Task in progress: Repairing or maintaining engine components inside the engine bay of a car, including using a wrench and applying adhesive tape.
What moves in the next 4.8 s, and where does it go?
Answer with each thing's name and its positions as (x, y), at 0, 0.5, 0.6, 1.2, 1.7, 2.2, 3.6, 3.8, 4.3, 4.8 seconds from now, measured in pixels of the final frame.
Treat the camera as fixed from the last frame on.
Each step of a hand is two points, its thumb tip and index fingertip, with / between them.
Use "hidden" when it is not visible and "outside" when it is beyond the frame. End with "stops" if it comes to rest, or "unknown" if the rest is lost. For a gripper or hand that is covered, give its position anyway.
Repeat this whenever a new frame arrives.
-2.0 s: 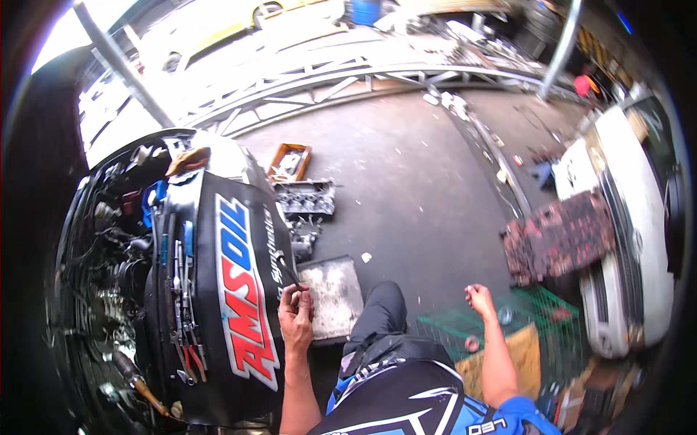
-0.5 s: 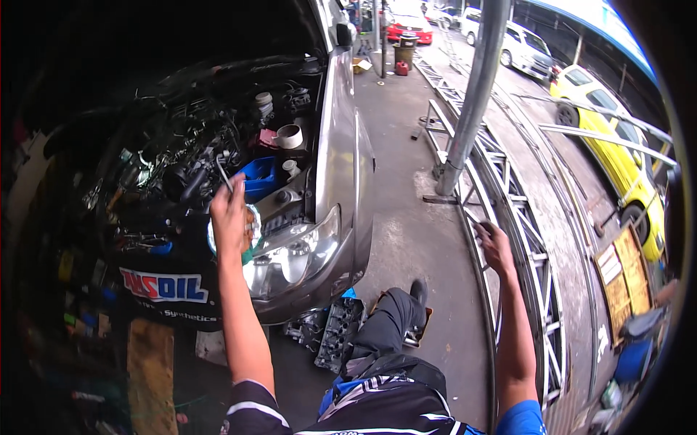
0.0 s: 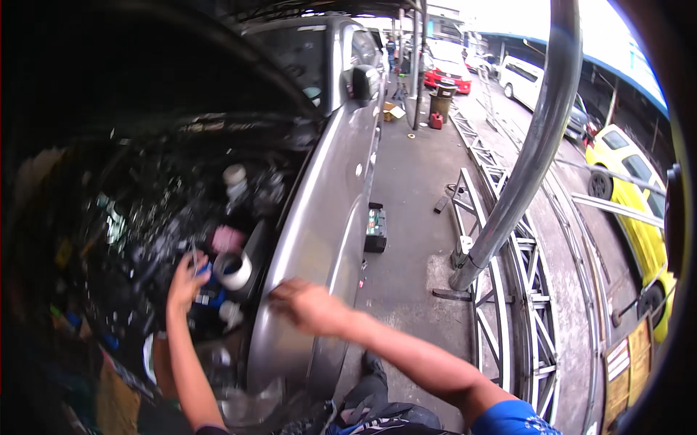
bent metal pipe with end nuts: (195, 257) (188, 257) (179, 254) (376, 168) (398, 181) (402, 196) (397, 229) (394, 231) (394, 235) (402, 230)
roll of white tape: (232, 271) (228, 257) (229, 251) (433, 162) (449, 173) (433, 200) (417, 199) (419, 200) (424, 204) (432, 208)
left hand: (209, 276)/(202, 254) (200, 269)/(201, 266) (194, 267)/(195, 267) (394, 177)/(390, 176) (414, 188)/(410, 194) (415, 206)/(408, 209) (400, 221)/(384, 210) (395, 223)/(387, 216) (397, 229)/(393, 229) (404, 234)/(404, 239)
right hand: (280, 311)/(275, 294) (236, 280)/(228, 271) (239, 273)/(232, 263) (431, 181)/(428, 179) (448, 194)/(443, 190) (422, 211)/(416, 208) (409, 214)/(410, 214) (410, 213)/(410, 213) (414, 216)/(411, 212) (416, 225)/(416, 223)

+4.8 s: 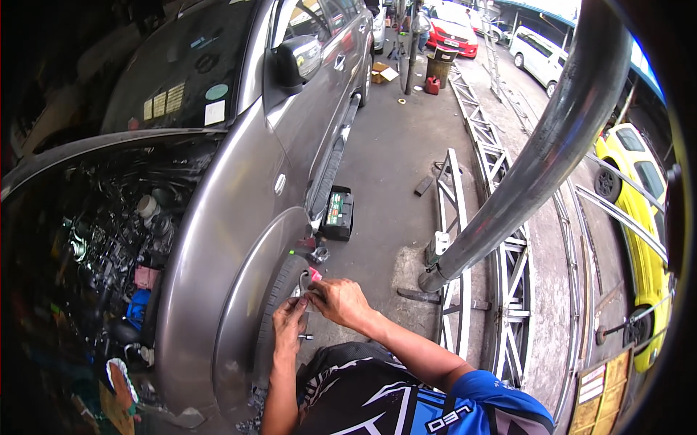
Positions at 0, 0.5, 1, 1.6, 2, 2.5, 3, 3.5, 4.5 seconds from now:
bent metal pipe with end nuts: (302, 291) (272, 281) (233, 267) (187, 301) (126, 368) hidden (180, 272) (334, 134) (393, 47)
roll of white tape: (317, 296) (314, 299) (326, 294) (329, 299) (280, 305) (116, 314) (144, 265) hidden hidden
long strip of white tape: hidden (290, 288) (273, 293) (260, 320) (193, 378) (105, 433) (204, 290) (340, 154) (399, 54)
left hand: (301, 299)/(304, 301) (281, 284)/(278, 284) (226, 286)/(225, 285) (191, 326)/(187, 329) (152, 420)/(155, 424) unknown
right hand: (310, 297)/(316, 288) (318, 306)/(316, 286) (317, 307)/(330, 292) (321, 313)/(332, 303) (295, 280)/(291, 286) (144, 304)/(143, 296) (248, 273)/(248, 271) (389, 176)/(387, 183) (435, 113)/(435, 118)

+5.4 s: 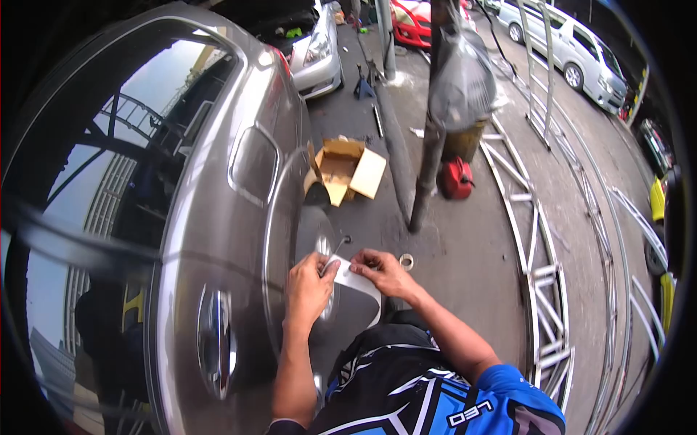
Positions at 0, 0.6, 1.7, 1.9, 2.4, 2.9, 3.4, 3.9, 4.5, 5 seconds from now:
bent metal pipe with end nuts: (334, 252) (348, 85) (325, 39) (309, 52) (282, 76) hidden hidden hidden (254, 36) (248, 44)
long strip of white tape: (365, 286) (363, 102) (372, 56) (363, 35) (327, 19) (311, 6) outside (311, 1) hidden hidden
short piece of white tape: hidden hidden (332, 42) (316, 54) (289, 76) (266, 62) hidden hidden (260, 36) (253, 43)
left hand: (335, 264)/(325, 264) (351, 86)/(347, 88) (329, 40)/(329, 42) (314, 52)/(314, 55) (286, 72)/(286, 78) (263, 59)/(261, 64) (257, 57)/(255, 63) (255, 54)/(253, 60) (257, 36)/(257, 37) (251, 43)/(251, 44)
right hand: (352, 268)/(353, 267) (358, 92)/(361, 96) (375, 52)/(374, 54) (360, 31)/(360, 33) (324, 10)/(325, 11) outside outside outside (273, 29)/(273, 30) (256, 42)/(256, 43)

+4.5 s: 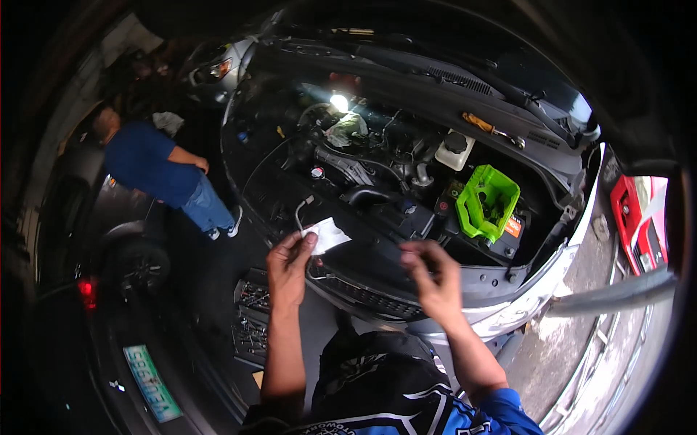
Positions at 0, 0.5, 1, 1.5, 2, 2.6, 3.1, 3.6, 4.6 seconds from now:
bent metal pipe with end nuts: (298, 221) (288, 202) (285, 206) (288, 213) (290, 212) hidden hidden hidden hidden
short piece of white tape: (327, 236) (304, 217) (304, 215) (307, 225) (311, 226) (312, 234) (336, 247) (362, 245) hidden
left hand: (312, 237)/(316, 230) (295, 215)/(302, 207) (297, 216)/(298, 216) (300, 222)/(302, 220) (303, 219)/(301, 217) (306, 229)/(309, 226) (333, 239)/(330, 240) (354, 251)/(353, 246) (330, 281)/(320, 256)
right hand: (406, 259)/(404, 249) (317, 219)/(323, 216) (307, 230)/(310, 212) (312, 235)/(315, 223) (319, 226)/(323, 226) (318, 235)/(323, 230) (347, 235)/(344, 237) (365, 250)/(371, 253) (493, 202)/(507, 185)

